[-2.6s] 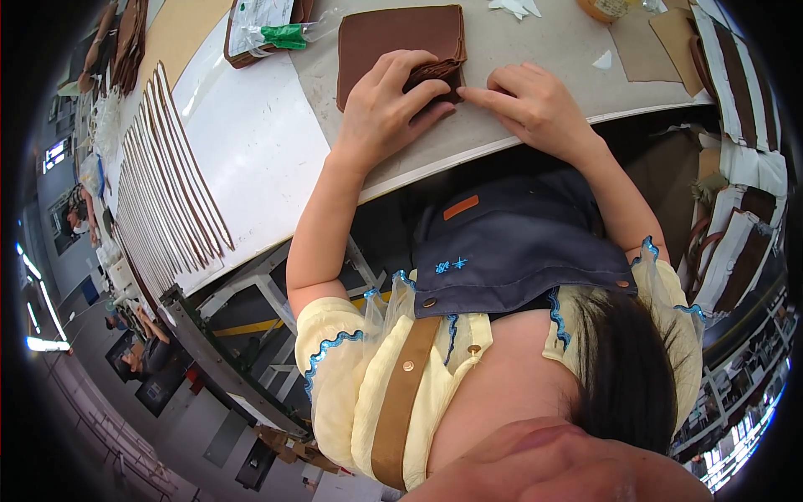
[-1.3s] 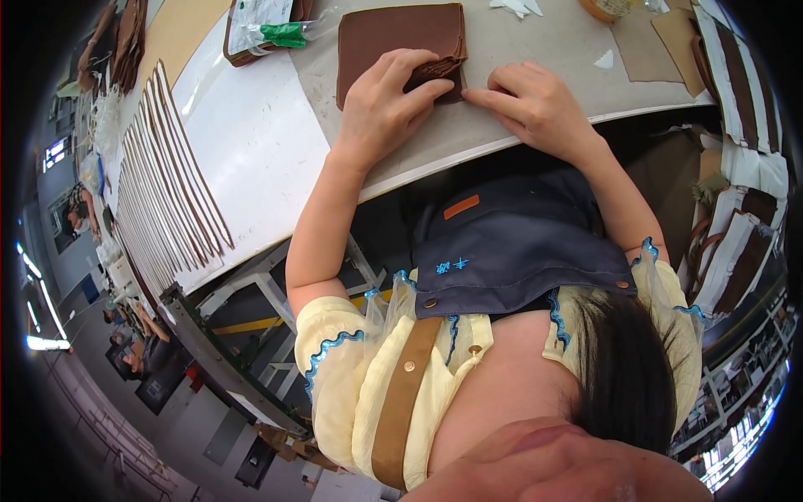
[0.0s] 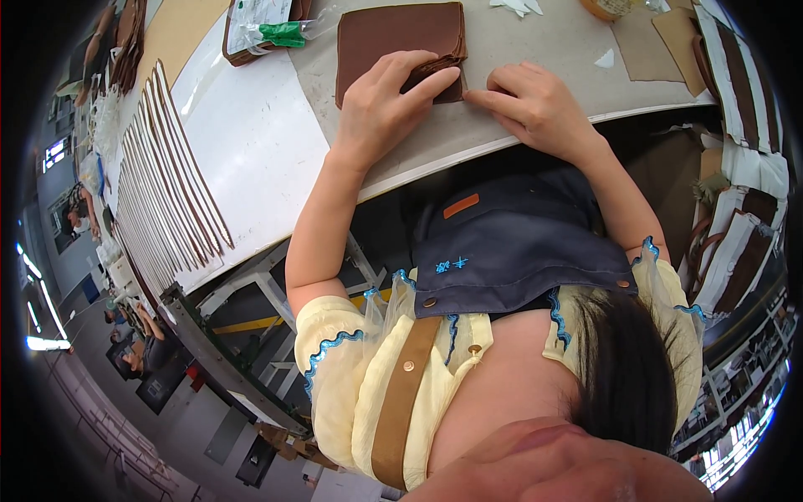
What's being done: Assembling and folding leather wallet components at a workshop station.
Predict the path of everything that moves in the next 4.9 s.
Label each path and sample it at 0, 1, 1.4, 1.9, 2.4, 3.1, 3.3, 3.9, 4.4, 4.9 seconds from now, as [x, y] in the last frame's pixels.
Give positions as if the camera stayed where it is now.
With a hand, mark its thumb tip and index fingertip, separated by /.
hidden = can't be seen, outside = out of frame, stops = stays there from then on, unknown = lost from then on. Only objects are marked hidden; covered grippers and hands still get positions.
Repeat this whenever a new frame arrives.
left hand: [425, 92]/[444, 79] [442, 96]/[444, 82] [421, 91]/[450, 79] [428, 92]/[447, 82] [430, 89]/[437, 80] [445, 100]/[449, 83] [448, 102]/[448, 83] [431, 88]/[444, 76] [433, 87]/[431, 35] [424, 74]/[427, 39]
right hand: [495, 107]/[472, 95] [493, 106]/[461, 91] [494, 106]/[471, 96] [492, 106]/[464, 93] [493, 107]/[467, 95] [491, 106]/[463, 94] [491, 106]/[464, 94] [489, 106]/[463, 92] [489, 107]/[456, 90] [497, 86]/[475, 59]

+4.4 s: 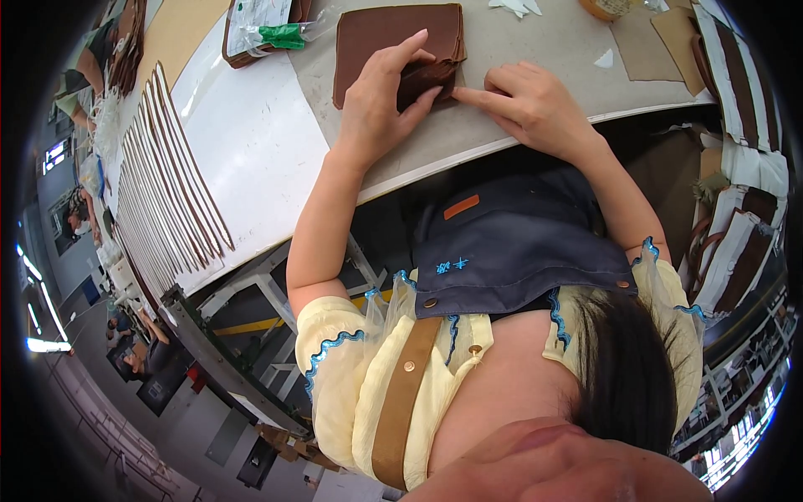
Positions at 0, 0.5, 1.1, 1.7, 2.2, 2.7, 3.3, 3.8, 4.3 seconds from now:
stack of brown leather panels: [394, 40] [390, 41] [389, 43] [406, 25] [461, 39] [464, 64] [422, 17] [458, 52] [456, 57]
left hand: [433, 88]/[431, 36] [423, 74]/[427, 40] [430, 75]/[426, 35] [368, 31]/[361, 16] [436, 63]/[411, 38] [442, 75]/[405, 47] [385, 39]/[395, 16] [424, 50]/[396, 14] [432, 58]/[407, 31]
right hand: [489, 107]/[456, 91] [497, 87]/[475, 59] [439, 38]/[418, 47] [462, 50]/[451, 2] [477, 60]/[483, 15] [480, 70]/[488, 13] [474, 61]/[482, 7] [477, 69]/[473, 30] [516, 50]/[522, 5]

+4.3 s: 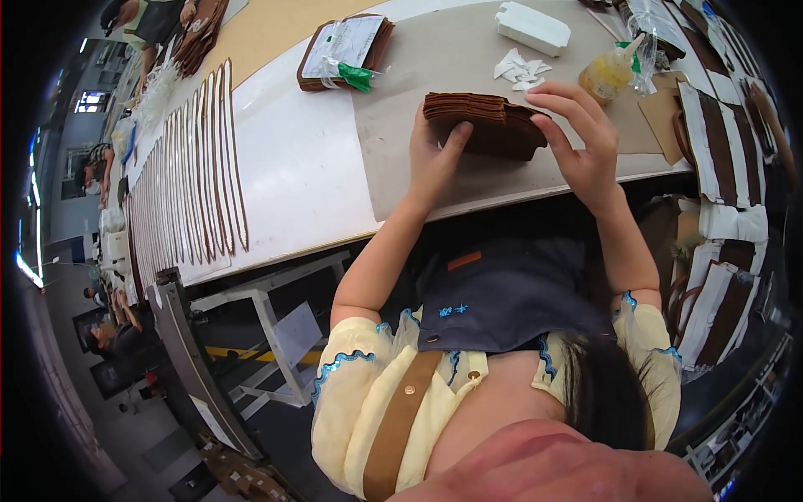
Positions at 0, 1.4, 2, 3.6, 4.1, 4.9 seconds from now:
stack of brown leather panels: [487, 123] [486, 124] [482, 124] [483, 120] [432, 106] [445, 98]
single brown leather panel: hidden [490, 94] [508, 87] [584, 66] [498, 114] [474, 109]
left hand: [468, 123]/[453, 99] [468, 126]/[451, 99] [459, 126]/[448, 102] [456, 124]/[450, 100] [417, 100]/[418, 88] [420, 106]/[414, 89]
right hand: [529, 120]/[537, 89] [527, 91]/[536, 85] [551, 94]/[560, 89] [635, 85]/[629, 69] [520, 140]/[505, 130] [509, 176]/[492, 157]

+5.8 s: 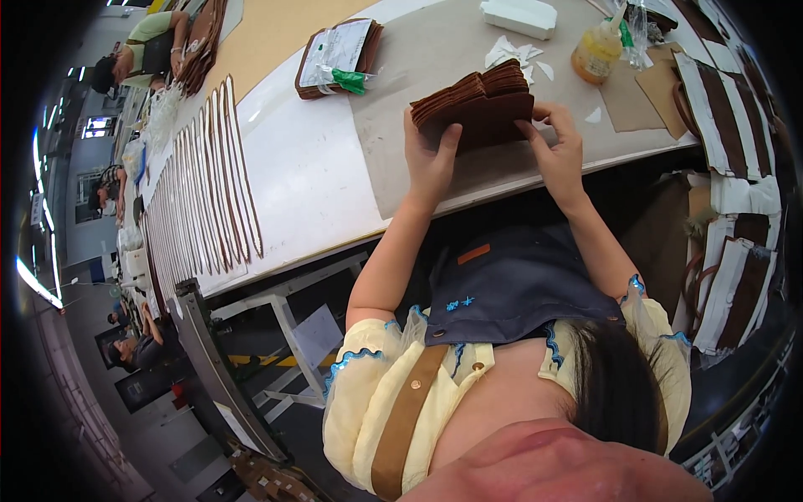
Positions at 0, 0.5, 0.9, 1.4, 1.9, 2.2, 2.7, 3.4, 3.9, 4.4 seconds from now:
stack of brown leather panels: [473, 105] [480, 123] [471, 117] [462, 113] [484, 101] [473, 117] [473, 118] [474, 117] [484, 111] [484, 97]
left hand: [461, 124]/[434, 102] [481, 140]/[435, 101] [471, 128]/[437, 101] [478, 128]/[432, 97] [471, 120]/[435, 92] [475, 129]/[445, 107] [471, 130]/[450, 110] [468, 140]/[458, 115] [458, 122]/[460, 110] [453, 111]/[445, 90]
right hand: [522, 124]/[528, 106] [492, 146]/[515, 83] [490, 136]/[520, 60] [477, 157]/[485, 74] [441, 176]/[410, 94] [467, 145]/[509, 44] [498, 125]/[503, 104] [501, 134]/[493, 109] [518, 97]/[505, 91] [520, 113]/[516, 91]

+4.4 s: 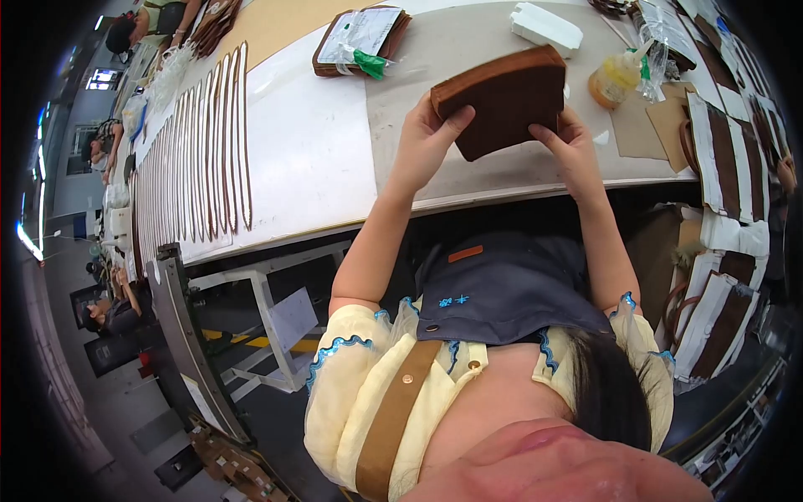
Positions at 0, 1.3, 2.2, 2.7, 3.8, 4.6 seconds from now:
stack of brown leather panels: [502, 102] [495, 115] [462, 23] stops
left hand: [470, 110]/[465, 89] [476, 134]/[466, 107] [433, 67]/[440, 62] [404, 41]/[370, 16] [363, 32]/[353, 28] [351, 29]/[348, 26]
right hand: [533, 123]/[532, 101] [529, 110]/[530, 82] [482, 16]/[491, 18] [431, 32]/[433, 15] [417, 37]/[409, 28] [391, 32]/[384, 19]

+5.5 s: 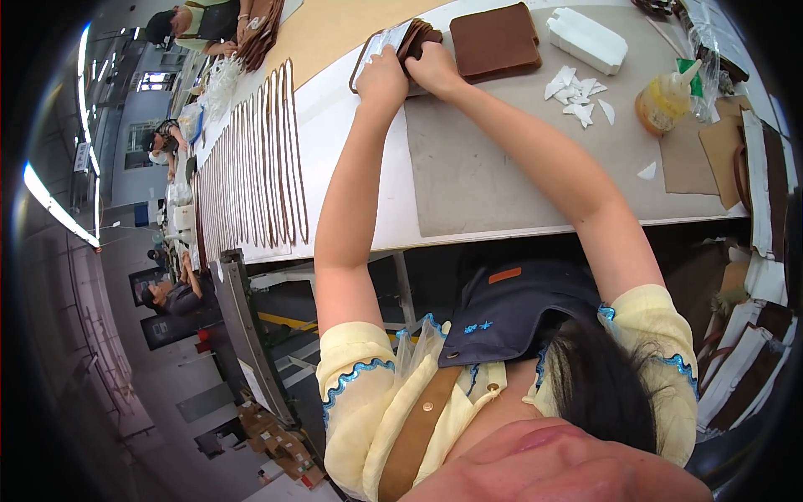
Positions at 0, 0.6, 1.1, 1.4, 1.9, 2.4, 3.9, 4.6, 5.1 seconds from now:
tied leather bundle with paper label: [391, 53] [399, 58] [391, 73] stops
thinner stack of brown leather panels: [422, 40] [507, 50] [524, 92] [540, 125] [545, 136] [532, 159] stops
left hand: [391, 66]/[384, 48] [418, 69]/[394, 46] [490, 98]/[491, 76] [521, 132]/[503, 100] [511, 135]/[503, 115] [489, 189]/[514, 173] [557, 203]/[556, 185] [537, 174]/[547, 160] [551, 199]/[555, 190]
right hand: [407, 60]/[417, 63] [533, 55]/[528, 52] [563, 105]/[559, 87] [554, 137]/[567, 102] [571, 147]/[564, 125] [607, 169]/[588, 149] [581, 205]/[578, 201] [579, 211]/[575, 202] [577, 204]/[577, 198]

